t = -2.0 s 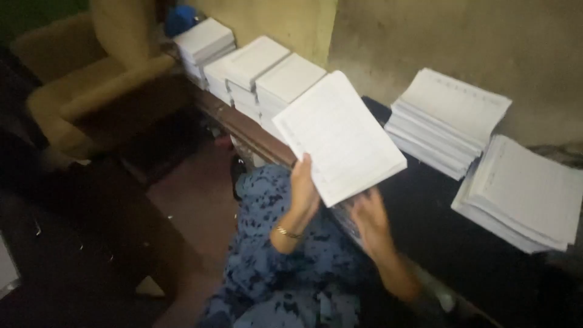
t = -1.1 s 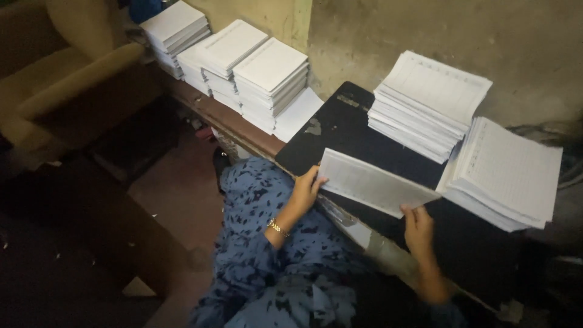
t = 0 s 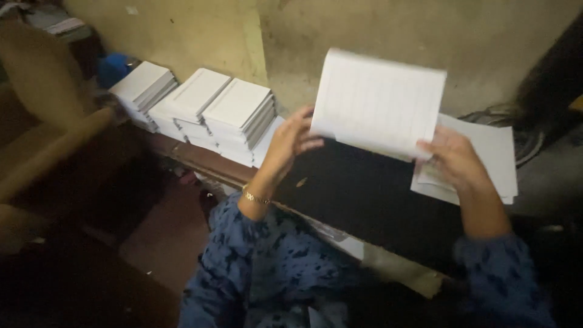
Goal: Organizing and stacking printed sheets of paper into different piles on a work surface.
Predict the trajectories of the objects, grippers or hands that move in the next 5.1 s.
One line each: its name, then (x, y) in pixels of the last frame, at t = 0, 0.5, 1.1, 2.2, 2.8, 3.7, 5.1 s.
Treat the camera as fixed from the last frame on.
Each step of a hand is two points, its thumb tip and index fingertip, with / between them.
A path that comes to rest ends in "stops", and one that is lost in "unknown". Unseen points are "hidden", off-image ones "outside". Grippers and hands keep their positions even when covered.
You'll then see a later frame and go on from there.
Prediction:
bundle of white sheets with wide printed columns: (378, 103) (394, 88) (401, 91) stops
bundle of white sheets with fine printed grids: (487, 155) (487, 155) (487, 155) (362, 197) (363, 204) (340, 191) (331, 201)
left hand: (300, 117)/(313, 108) (328, 163)/(332, 156) (328, 166)/(333, 162) (344, 212)/(348, 195) (357, 247)/(351, 208) (300, 211)/(309, 225) (299, 213)/(301, 210)
right hand: (424, 147)/(420, 128) (418, 112)/(422, 107) (421, 114)/(430, 113) (336, 244)/(339, 223) (403, 233)/(398, 210) (381, 240)/(385, 218) (396, 228)/(383, 217)

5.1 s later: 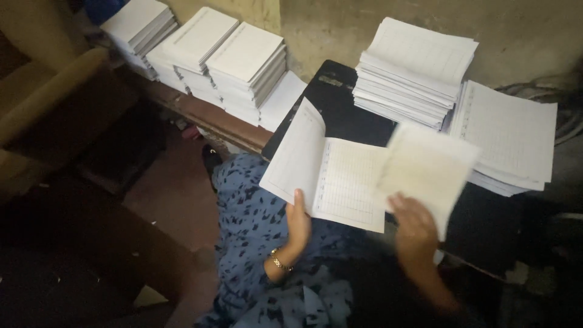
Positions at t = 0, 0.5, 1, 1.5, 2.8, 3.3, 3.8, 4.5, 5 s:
bundle of white sheets with fine printed grids: (332, 178) (342, 180) (338, 178) (328, 178) (352, 175) (353, 182) (351, 178) (352, 171) (352, 170)
left hand: (297, 191)/(300, 187) (320, 204)/(316, 192) (317, 202)/(311, 191) (323, 210)/(312, 199) (346, 220)/(347, 196) (329, 207)/(336, 194) (324, 189)/(321, 185) (349, 207)/(347, 202) (343, 205)/(342, 202)
right hand: (403, 211)/(390, 199) (352, 220)/(339, 212) (379, 216)/(385, 200) (365, 230)/(379, 202) (383, 196)/(378, 179) (389, 169)/(366, 160) (389, 144)/(362, 154) (377, 167)/(375, 153) (392, 149)/(371, 152)

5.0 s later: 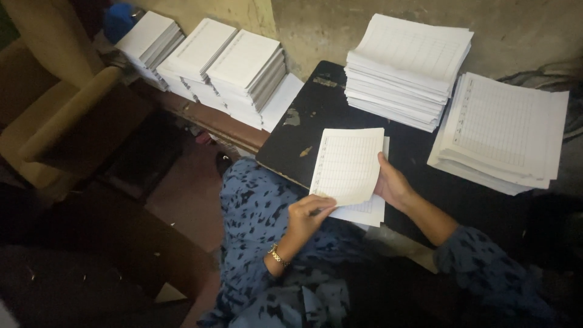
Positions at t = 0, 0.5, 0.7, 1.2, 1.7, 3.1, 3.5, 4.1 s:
bundle of white sheets with fine printed grids: (349, 171) (349, 174) (349, 172) (361, 161) (362, 162) (342, 169) (345, 170) (346, 172)
left hand: (335, 208)/(333, 205) (332, 204)/(321, 203) (326, 198)/(314, 196) (296, 188)/(302, 170) (319, 197)/(319, 182) (342, 211)/(344, 203) (339, 207)/(336, 205) (344, 219)/(342, 195)
right hand: (383, 149)/(366, 153) (386, 152)/(369, 155) (361, 173)/(371, 153) (395, 155)/(398, 133) (387, 161)/(392, 138) (375, 152)/(372, 154) (380, 147)/(369, 154) (386, 148)/(373, 155)

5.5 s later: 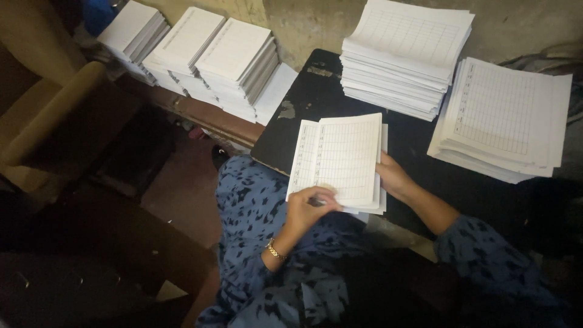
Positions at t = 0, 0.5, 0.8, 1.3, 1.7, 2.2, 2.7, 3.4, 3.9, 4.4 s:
bundle of white sheets with fine printed grids: (341, 162) (340, 162) (341, 163) (340, 161) (341, 162) (344, 160) (368, 153) (374, 147) (339, 166) (333, 166)
left hand: (342, 209)/(335, 196) (370, 209)/(365, 181) (367, 210)/(363, 184) (355, 201)/(353, 184) (331, 184)/(318, 166) (319, 191)/(324, 164) (334, 217)/(320, 182) (314, 198)/(302, 173) (303, 187)/(299, 165) (335, 202)/(338, 195)
right hand: (364, 159)/(366, 150) (359, 164)/(364, 148) (359, 167)/(363, 149) (359, 172)/(363, 149) (359, 170)/(365, 149) (367, 166)/(372, 147) (422, 143)/(422, 120) (451, 140)/(442, 113) (358, 170)/(365, 151) (368, 150)/(361, 150)

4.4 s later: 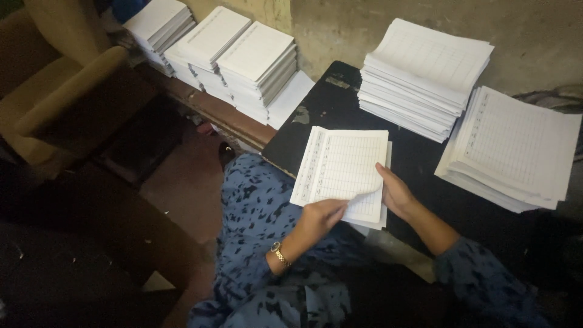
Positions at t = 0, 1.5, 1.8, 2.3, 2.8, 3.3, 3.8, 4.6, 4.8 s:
bundle of white sheets with fine printed grids: (344, 176) (364, 165) (342, 178) (344, 178) (345, 178) (345, 177) (343, 175) (365, 165) (370, 162)
left hand: (344, 211)/(347, 205) (333, 203)/(329, 177) (353, 229)/(351, 192) (345, 210)/(345, 208) (342, 208)/(321, 200) (340, 203)/(311, 196) (340, 209)/(328, 179) (309, 186)/(322, 176) (347, 220)/(339, 192)
right hand: (380, 164)/(372, 163) (413, 165)/(414, 148) (365, 183)/(368, 163) (381, 165)/(367, 164) (384, 164)/(369, 165) (372, 174)/(370, 168) (381, 167)/(370, 164) (401, 164)/(403, 151) (429, 155)/(426, 141)

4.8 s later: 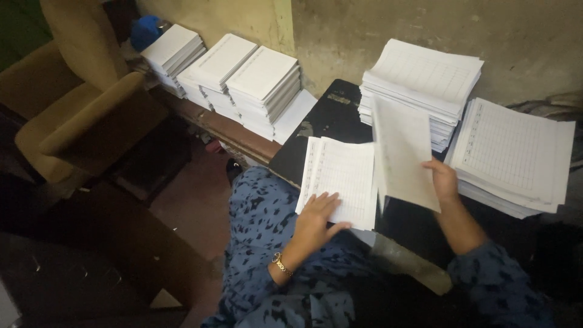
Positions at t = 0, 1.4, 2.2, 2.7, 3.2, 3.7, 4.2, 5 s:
bundle of white sheets with fine printed grids: (371, 173) (345, 186) (362, 179) (350, 183) (346, 185) stops
left hand: (350, 228)/(341, 201) (343, 216)/(332, 212) (309, 199)/(318, 179) (314, 206)/(318, 181) (349, 228)/(349, 215) (340, 216)/(340, 213) (341, 217)/(334, 209) (322, 205)/(328, 186)
right hand: (427, 166)/(425, 154) (385, 174)/(374, 174) (396, 173)/(399, 159) (377, 186)/(377, 173) (379, 175)/(372, 174) (389, 170)/(371, 172) (390, 170)/(371, 168) (372, 190)/(375, 175)

